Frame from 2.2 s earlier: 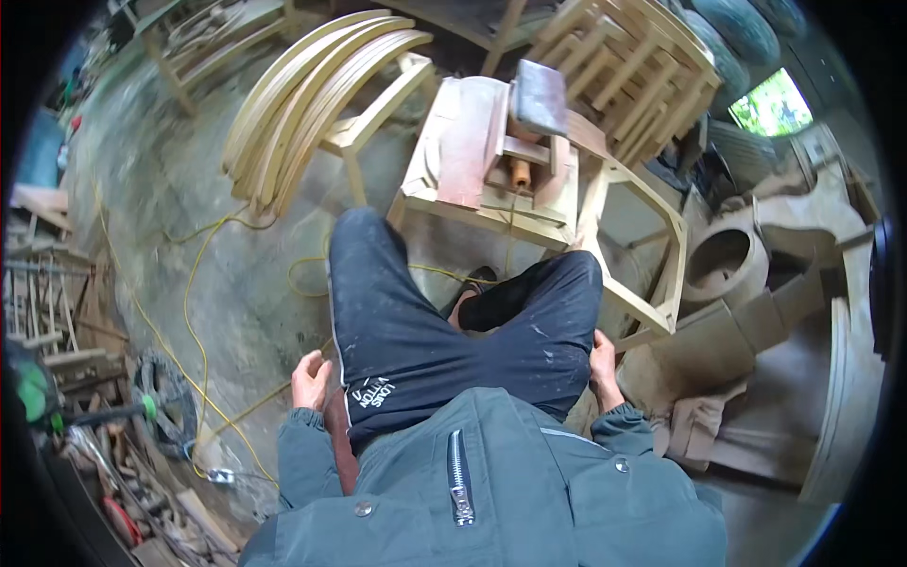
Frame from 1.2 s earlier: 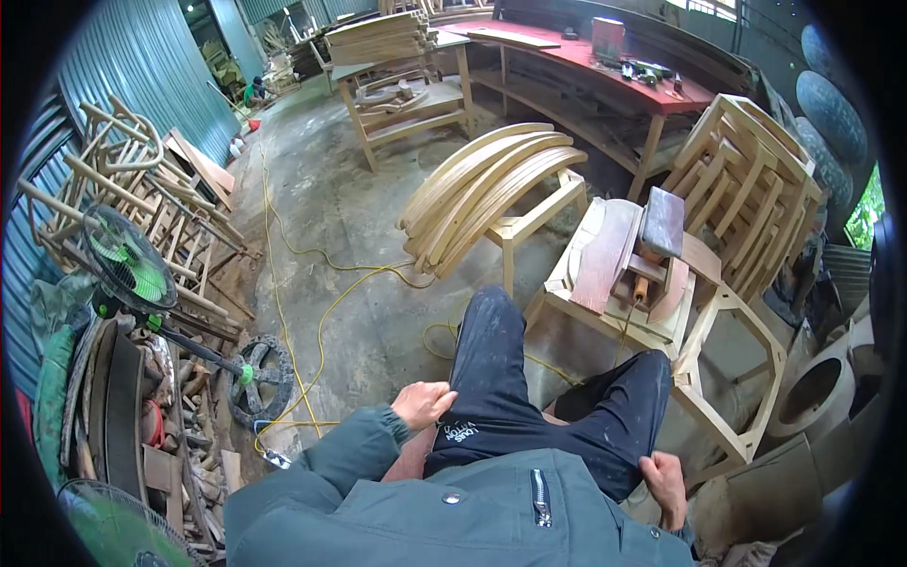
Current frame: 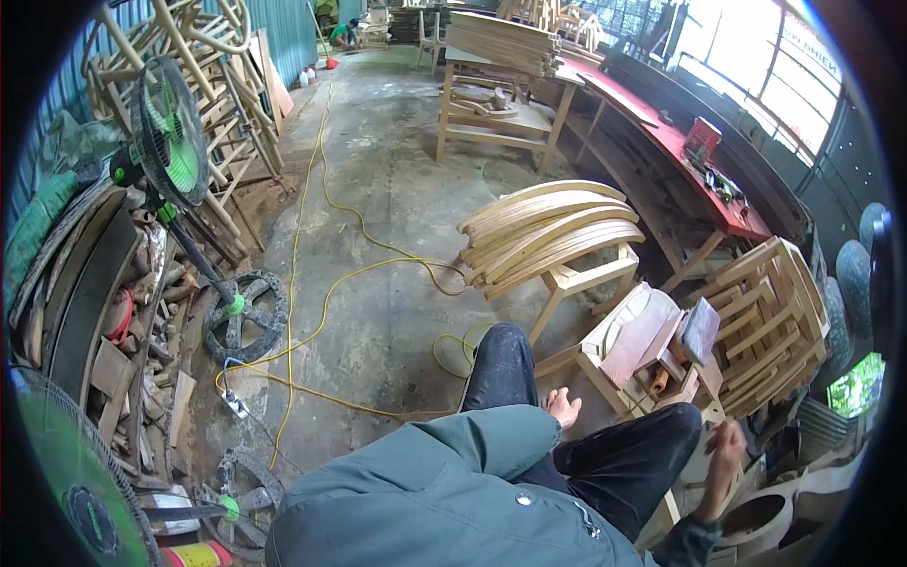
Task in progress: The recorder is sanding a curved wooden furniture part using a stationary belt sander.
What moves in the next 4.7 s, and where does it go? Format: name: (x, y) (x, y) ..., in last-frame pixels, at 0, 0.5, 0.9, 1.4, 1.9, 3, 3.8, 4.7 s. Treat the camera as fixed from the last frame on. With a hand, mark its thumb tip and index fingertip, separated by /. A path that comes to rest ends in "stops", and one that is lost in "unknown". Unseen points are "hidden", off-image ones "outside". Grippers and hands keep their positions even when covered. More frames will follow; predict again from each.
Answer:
left hand: (582, 402)/(567, 390) (563, 378)/(565, 386) (590, 384)/(578, 380) (621, 401)/(611, 402) (608, 383)/(599, 396) (593, 377)/(592, 398) (573, 426)/(574, 432) (527, 360)/(531, 354)
right hand: (729, 422)/(716, 434) (733, 416)/(714, 396) (738, 423)/(727, 414) (699, 453)/(698, 447) (697, 449)/(696, 445) (703, 442)/(706, 436) (564, 533)/(579, 527) (544, 536)/(553, 528)

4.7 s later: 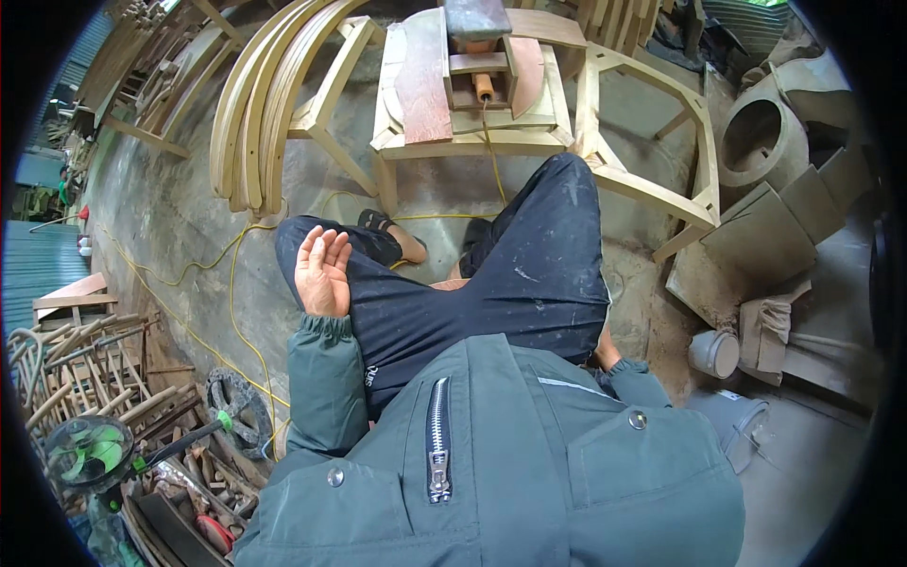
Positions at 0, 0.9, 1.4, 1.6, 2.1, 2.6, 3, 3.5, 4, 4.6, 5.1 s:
yellow power cord: (432, 215) (432, 215) (337, 205) (322, 215) (312, 211) (321, 216) (327, 214) stops
wooden stand with sander: (471, 88) (471, 88) (471, 88) (471, 88) (452, 96) (456, 93) (459, 93) (473, 92) (463, 88) stops
left hand: (314, 242)/(316, 229) (312, 152)/(314, 145) (359, 143)/(368, 153) (354, 134)/(358, 141) (388, 175)/(388, 153) (399, 164)/(393, 153) (398, 161)/(393, 150) (392, 173)/(386, 152) (448, 305)/(451, 289) (444, 309)/(454, 299) (430, 312)/(442, 306)
right hand: (553, 316)/(556, 299) (628, 214)/(625, 201) (444, 228)/(448, 226) (438, 227)/(441, 220) (436, 218)/(433, 210) (418, 241)/(416, 237) (441, 236)/(440, 235) (450, 242)/(449, 235) (595, 296)/(590, 298) (627, 180)/(618, 188) (637, 178)/(636, 187)

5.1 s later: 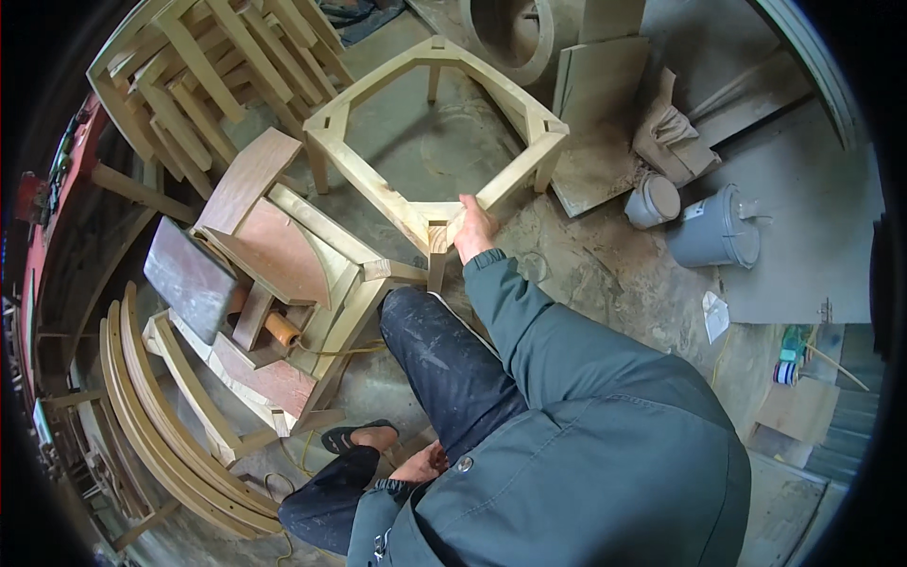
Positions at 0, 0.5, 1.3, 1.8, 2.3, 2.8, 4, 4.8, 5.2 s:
curved wooden rail: (147, 437) (147, 437) (147, 437) (147, 437) (147, 437) (147, 437) (167, 470) (151, 537) (194, 444)
open wooden chair seat frame: (437, 139) (478, 141) (459, 138) stops
left hand: (453, 467)/(453, 452) (447, 461)/(449, 447) (469, 444)/(461, 432) (482, 466)/(469, 458) (393, 513)/(363, 519) (398, 549)/(406, 550) (251, 497)/(243, 508) (260, 537)/(257, 527) (345, 462)/(317, 446)
right hand: (465, 195)/(471, 197) (476, 204)/(482, 210) (537, 325)/(544, 334) (540, 345)/(555, 361) (399, 437)/(415, 424) (402, 354)/(426, 340) (463, 465)/(463, 456) (386, 499)/(344, 476) (476, 439)/(448, 425)

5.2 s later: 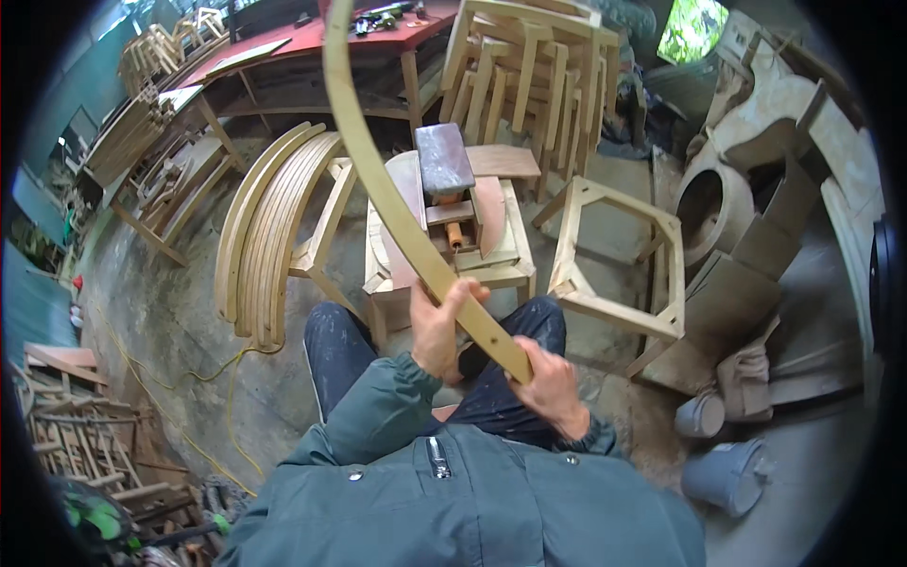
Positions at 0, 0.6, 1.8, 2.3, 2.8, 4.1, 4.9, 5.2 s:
curved wooden rail: (385, 198) (492, 271) (486, 220) (520, 237) (493, 219) (459, 182) (459, 155) (452, 148)
left hand: (463, 283)/(447, 270) (498, 258)/(484, 246) (481, 163)/(463, 138) (532, 221)/(512, 182) (490, 175)/(474, 147) (439, 127)/(433, 109) (377, 152)/(365, 142) (345, 242)/(334, 237)
right hand: (509, 373)/(515, 336) (568, 468)/(573, 449) (522, 354)/(533, 346) (568, 427)/(578, 422) (535, 370)/(546, 367) (492, 294)/(505, 251) (492, 232)/(493, 186) (471, 194)/(474, 156)

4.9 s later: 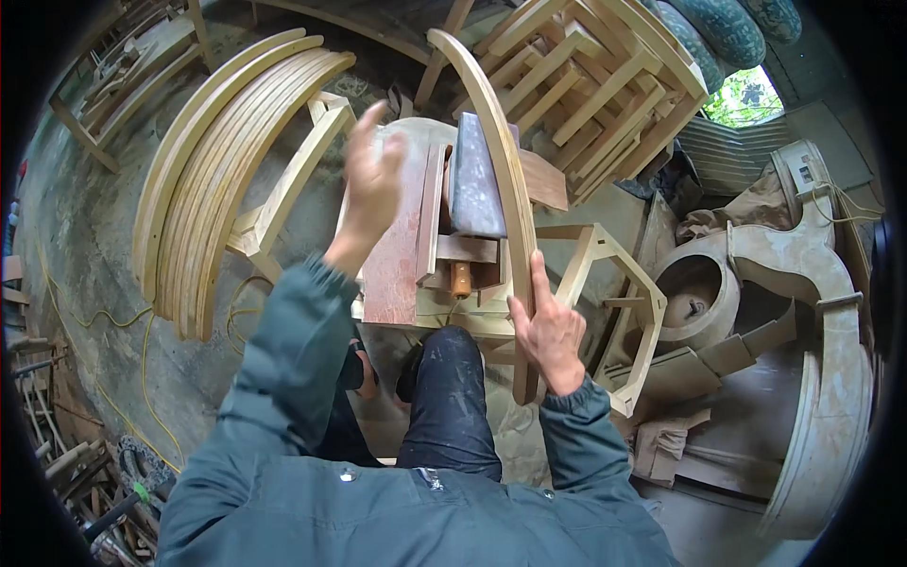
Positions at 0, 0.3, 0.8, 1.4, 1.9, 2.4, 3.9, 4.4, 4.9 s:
curved wooden rail: (510, 184) (497, 161) (480, 108) (465, 82) (468, 87) (480, 114) (482, 106) (501, 168) (500, 158)
left hand: (397, 140)/(379, 109) (307, 255)/(291, 235) (312, 239)/(297, 219) (332, 233)/(322, 214) (347, 250)/(343, 233) (361, 248)/(357, 235) (336, 274)/(335, 261) (326, 267)/(327, 253) (339, 256)/(339, 240)
right hand: (513, 303)/(540, 251) (505, 243)/(528, 192) (484, 132)/(496, 97) (466, 91)/(473, 69) (474, 101)/(481, 79) (490, 146)/(500, 119) (482, 94)/(486, 77) (501, 206)/(511, 177) (497, 160)/(512, 131)

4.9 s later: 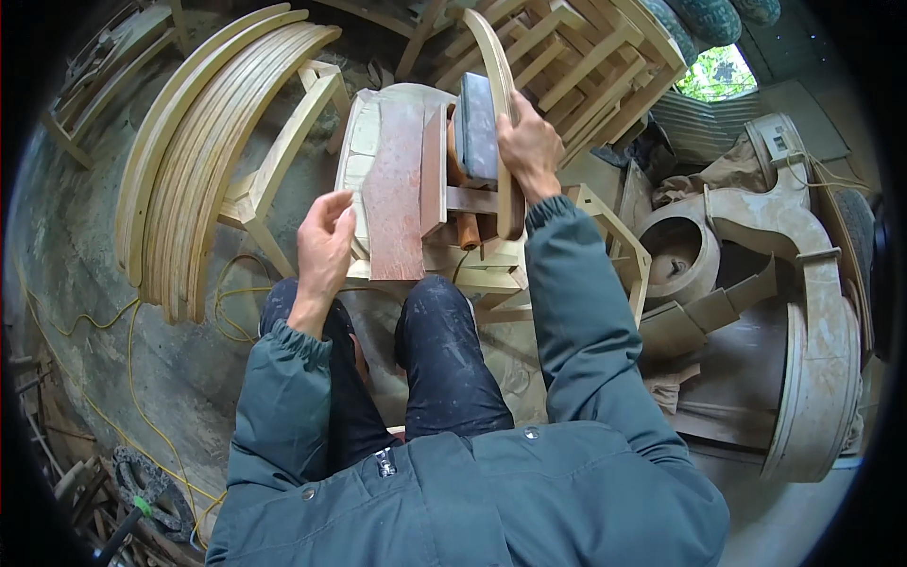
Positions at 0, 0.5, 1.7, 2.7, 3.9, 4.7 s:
curved wooden rail: (506, 113) (513, 188) (521, 257) (504, 285) (502, 335) (667, 330)
left hand: (352, 208)/(350, 193) (527, 118)/(516, 79) (534, 195)/(530, 144) (494, 127)/(486, 89) (500, 221)/(499, 169) (613, 251)/(618, 172)
right hand: (504, 115)/(516, 90) (503, 292)/(526, 248) (519, 419)/(539, 389) (560, 441)/(570, 402) (553, 493)/(562, 470) (651, 522)/(673, 490)

